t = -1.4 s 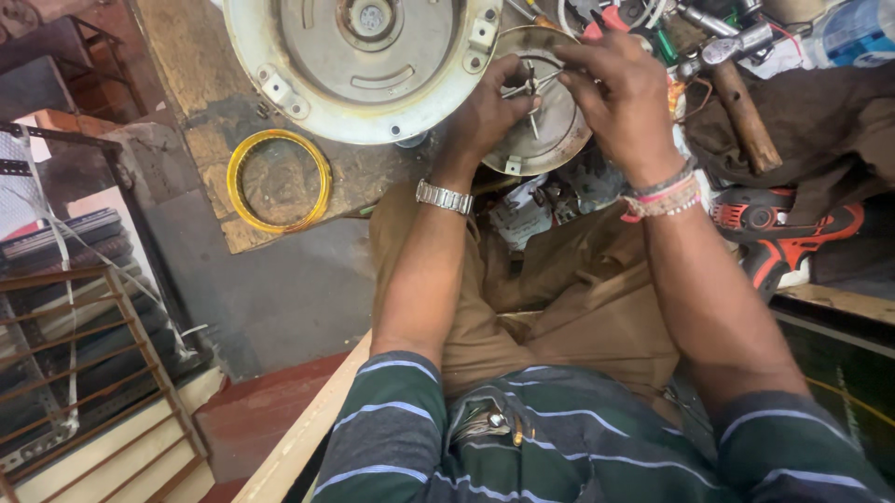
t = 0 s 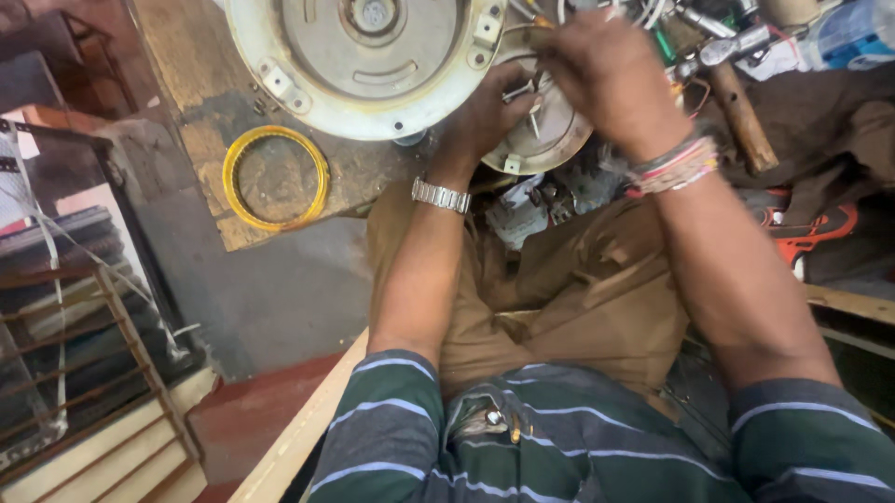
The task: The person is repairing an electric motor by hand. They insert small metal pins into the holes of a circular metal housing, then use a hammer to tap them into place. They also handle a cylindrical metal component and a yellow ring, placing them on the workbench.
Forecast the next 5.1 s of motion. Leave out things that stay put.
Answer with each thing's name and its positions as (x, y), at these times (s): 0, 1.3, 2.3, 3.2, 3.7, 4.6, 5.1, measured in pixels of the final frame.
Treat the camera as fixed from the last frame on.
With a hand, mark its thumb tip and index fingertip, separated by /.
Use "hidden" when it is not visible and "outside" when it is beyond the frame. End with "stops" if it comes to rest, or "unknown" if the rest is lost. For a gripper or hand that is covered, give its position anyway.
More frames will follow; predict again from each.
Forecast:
wooden-handled hammer: (734, 92) (734, 92) (751, 72) (597, 85) (768, 103) (771, 128) (771, 128)
thin metal pin: (522, 89) (516, 97) (543, 78) (526, 91) (548, 79) (551, 75) (560, 90)
left hand: (539, 99)/(532, 81) (539, 97)/(532, 73) (548, 90)/(537, 79) (551, 94)/(542, 73) (555, 86)/(543, 73) (553, 79)/(533, 76) (555, 97)/(545, 83)
right hand: (549, 70)/(544, 52) (538, 90)/(535, 79) (734, 72)/(775, 52) (593, 113)/(602, 52) (761, 136)/(771, 105) (527, 177)/(545, 118) (545, 184)/(562, 98)

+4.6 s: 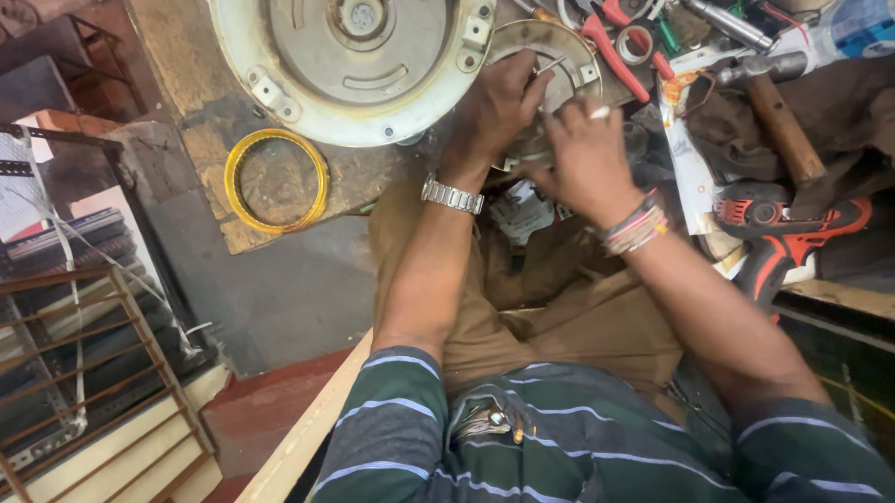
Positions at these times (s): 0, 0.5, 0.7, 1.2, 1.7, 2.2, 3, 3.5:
thin metal pin: (550, 67) (558, 82) (559, 91) (564, 76) (549, 80) stops
left hand: (551, 72)/(531, 69) (554, 90)/(543, 75) (552, 91)/(545, 77) (559, 79)/(545, 59) (537, 87)/(528, 68) (530, 74)/(539, 78) (542, 68)/(537, 97) (546, 69)/(547, 92)
right hand: (527, 172)/(544, 111) (546, 179)/(561, 91) (530, 187)/(553, 96) (512, 178)/(550, 100) (515, 184)/(545, 98) (518, 183)/(550, 95) (514, 182)/(551, 101) (525, 175)/(553, 127)

